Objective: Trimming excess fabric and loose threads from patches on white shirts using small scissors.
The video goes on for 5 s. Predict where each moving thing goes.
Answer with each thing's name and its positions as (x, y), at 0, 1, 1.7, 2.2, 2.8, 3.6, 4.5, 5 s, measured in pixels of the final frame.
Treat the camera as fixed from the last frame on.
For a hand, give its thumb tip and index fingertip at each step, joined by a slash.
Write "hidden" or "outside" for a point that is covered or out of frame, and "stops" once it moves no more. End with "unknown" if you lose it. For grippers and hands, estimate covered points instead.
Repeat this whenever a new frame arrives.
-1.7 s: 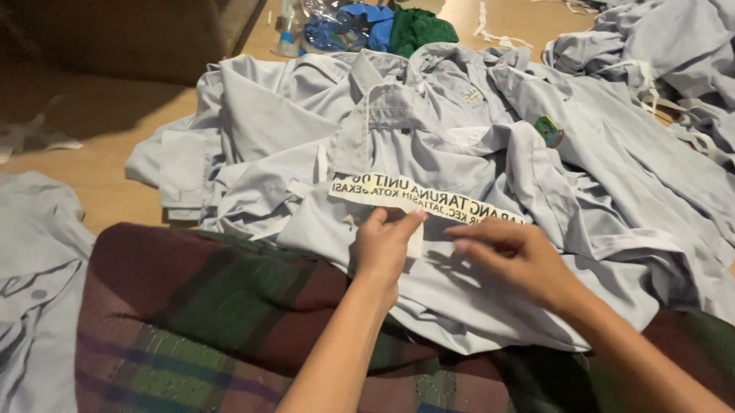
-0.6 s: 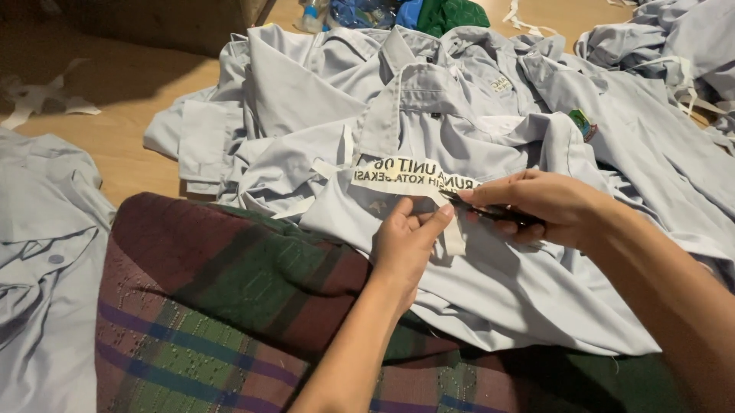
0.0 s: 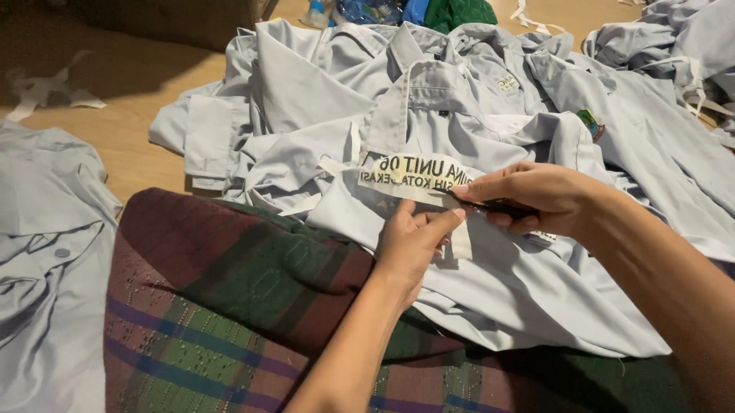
small black thread scissors: (491, 205) (474, 201) (478, 201) (482, 205) (480, 205) (472, 206) (453, 196) (452, 202)
white strip of patch backing: (459, 237) (461, 237) (466, 231) (472, 226) (474, 228) (479, 233) (449, 234) (455, 242)
left hand: (462, 214)/(439, 207) (470, 230)/(445, 211) (424, 197)/(404, 195) (432, 204)/(406, 191) (441, 219)/(414, 195) (455, 224)/(418, 208) (408, 200)/(382, 184) (426, 212)/(392, 189)
right hand: (469, 195)/(470, 214) (445, 192)/(458, 209) (457, 191)/(460, 206) (455, 195)/(466, 208) (455, 197)/(456, 213) (445, 197)/(447, 210) (431, 187)/(431, 202) (431, 193)/(431, 209)

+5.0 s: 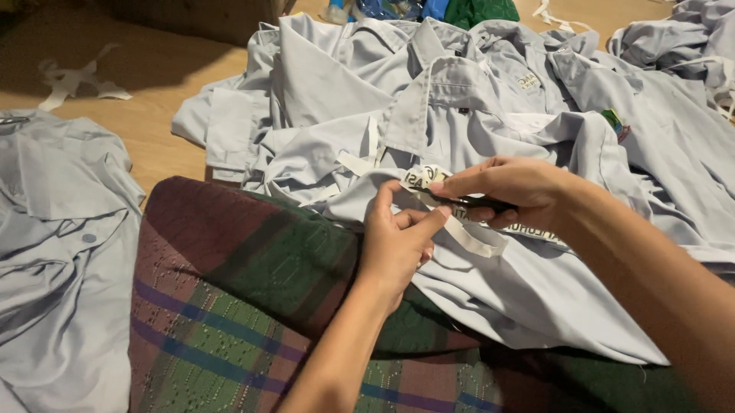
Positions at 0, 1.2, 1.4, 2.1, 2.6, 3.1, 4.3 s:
small black thread scissors: (469, 202) (468, 209) (469, 207) (491, 169) (482, 207) (460, 204) (441, 186)
left hand: (442, 211)/(408, 187) (442, 216)/(401, 182) (440, 212)/(397, 176) (446, 217)/(404, 171) (445, 215)/(399, 170) (445, 214)/(405, 174) (414, 197)/(404, 177)
right hand: (447, 192)/(446, 208) (442, 190)/(442, 207) (451, 189)/(450, 208) (462, 186)/(463, 196) (461, 190)/(462, 218) (455, 187)/(454, 214) (430, 195)/(428, 167)

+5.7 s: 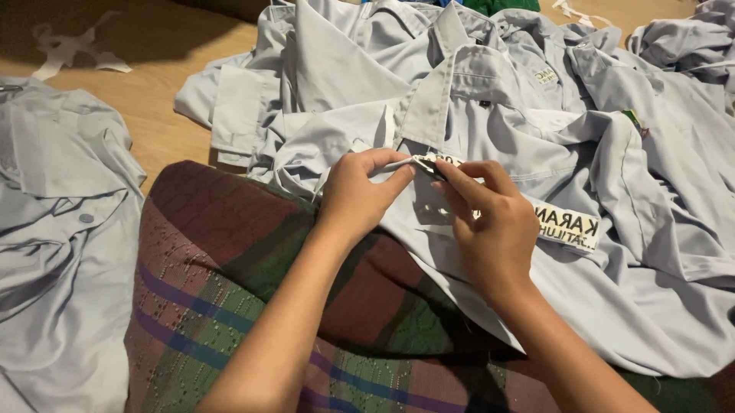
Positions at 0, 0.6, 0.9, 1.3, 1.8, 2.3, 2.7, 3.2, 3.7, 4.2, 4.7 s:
small black thread scissors: (434, 170) (424, 166) (496, 171) (593, 254) (572, 298) (640, 306) (622, 257) (675, 255) (644, 269) (589, 140) (581, 155)
white shirt with lettered patch: (511, 227) (512, 227) (512, 230) (503, 224) (520, 215) (515, 222) (520, 222) (519, 217) (530, 232) (518, 222) (546, 245)
white strip of patch backing: (436, 229) (436, 229) (436, 229) (436, 229) (436, 229) (597, 310) (567, 319) (581, 363) (610, 389) stops
left hand: (407, 170)/(409, 166) (413, 171)/(412, 170) (400, 175)/(409, 165) (424, 174)/(407, 188) (396, 161)/(400, 129) (536, 260)/(548, 227) (558, 265)/(566, 259) (610, 336)/(574, 330) (506, 258)/(554, 196) (563, 331)/(559, 314) (560, 190)/(594, 156)
right hand: (442, 185)/(435, 161) (429, 181)/(425, 163) (481, 162)/(491, 140) (565, 242)/(578, 246) (531, 307)/(552, 258) (602, 313)/(589, 328) (596, 260)/(587, 239) (643, 239)/(641, 242) (601, 281)/(604, 282) (562, 140)/(575, 136) (565, 165)/(558, 157)

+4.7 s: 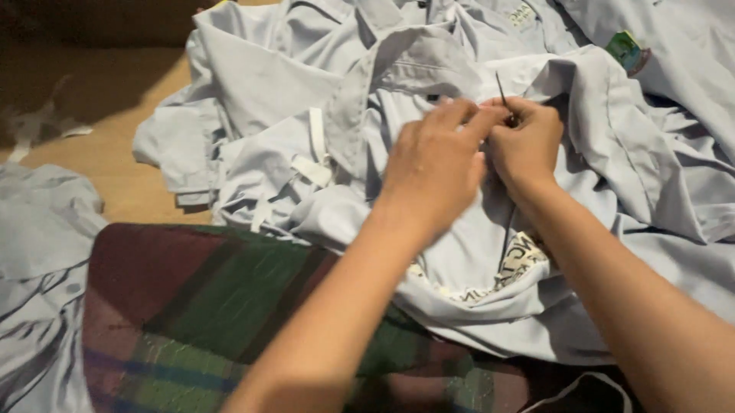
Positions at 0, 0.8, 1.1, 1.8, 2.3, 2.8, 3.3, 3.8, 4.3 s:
small black thread scissors: (506, 106) (465, 64) (477, 77) (413, 171) (415, 194) (447, 212) (445, 220) (445, 225) (457, 224)
white shirt with lettered patch: (488, 218) (446, 207) (450, 213) (453, 210) (458, 215) (484, 214) (498, 216) (490, 209) (482, 209)
left hand: (476, 159)/(497, 112) (339, 100)/(335, 79) (309, 139)/(293, 97) (282, 120)/(227, 100) (221, 124)/(219, 136) (398, 142)/(389, 140) (414, 152)/(404, 137) (410, 145)/(402, 137) (408, 145)/(397, 143)
right hand: (493, 121)/(484, 114) (440, 68)/(452, 45) (458, 82)/(458, 93) (382, 176)/(382, 134) (433, 210)/(405, 172) (453, 227)/(422, 188) (454, 240)/(432, 196) (455, 240)/(433, 205) (456, 228)/(442, 190)

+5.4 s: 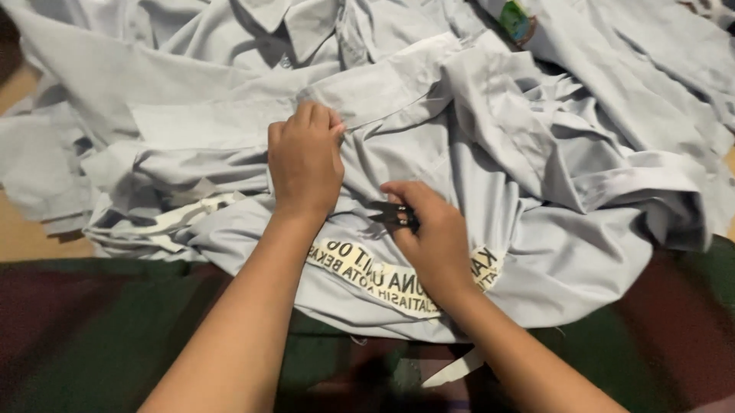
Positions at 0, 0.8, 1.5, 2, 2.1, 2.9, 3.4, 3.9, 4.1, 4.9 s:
small black thread scissors: (394, 215) (361, 123) (507, 102) (506, 147) (504, 142) (501, 107) (594, 164) (565, 168) (561, 165) (525, 174)
white shirt with lettered patch: (413, 201) (406, 198) (410, 199) (421, 215) (424, 219) (412, 223) (422, 237) (417, 236) (417, 234) (419, 241)
left hand: (344, 124)/(335, 131) (326, 109)/(318, 119) (332, 127)/(328, 132) (307, 167)/(328, 125) (308, 167)/(332, 130) (168, 162)/(141, 174) (104, 212)/(102, 201) (134, 181)/(158, 188) (140, 202)/(143, 201) (130, 190)/(137, 163)
right hand: (395, 215)/(379, 189) (360, 142)/(364, 119) (488, 103)/(502, 92) (486, 139)/(553, 53) (479, 147)/(517, 71) (479, 108)/(504, 98) (543, 141)/(526, 157) (515, 194)/(535, 198) (517, 191)/(536, 195) (506, 196)/(512, 202)

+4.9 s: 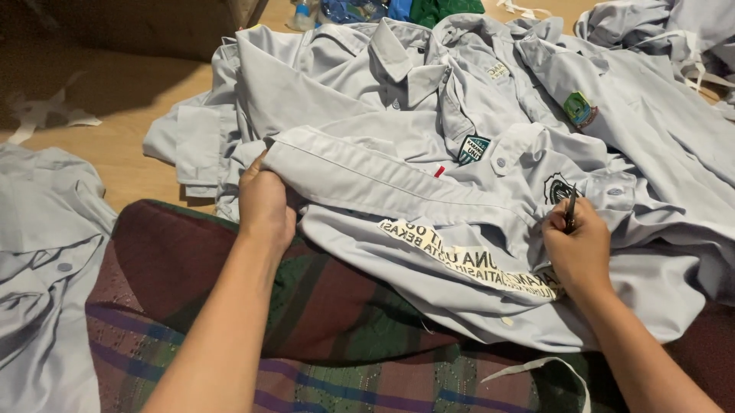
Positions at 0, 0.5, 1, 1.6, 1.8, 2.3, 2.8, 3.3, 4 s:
small black thread scissors: (571, 211) (465, 187) (332, 158) (318, 153) (318, 150) (373, 146) (335, 147) (324, 144) (437, 167)
white shirt with lettered patch: (480, 243) (471, 241) (469, 242) (464, 241) (467, 240) (469, 242) (474, 242) (472, 242) (460, 236)
left hand: (278, 160)/(289, 142) (218, 148)/(304, 156) (295, 164)/(290, 150) (302, 162)/(298, 149) (304, 163)/(298, 150) (305, 158)/(304, 153) (302, 155)/(308, 173) (301, 152)/(306, 172) (312, 150)/(264, 130)
right hand: (552, 228)/(558, 232) (491, 202)/(478, 192) (315, 170)/(312, 139) (323, 174)/(317, 140) (326, 173)/(319, 141) (360, 152)/(362, 126) (336, 166)/(332, 135) (329, 163)/(323, 135) (411, 172)/(421, 146)

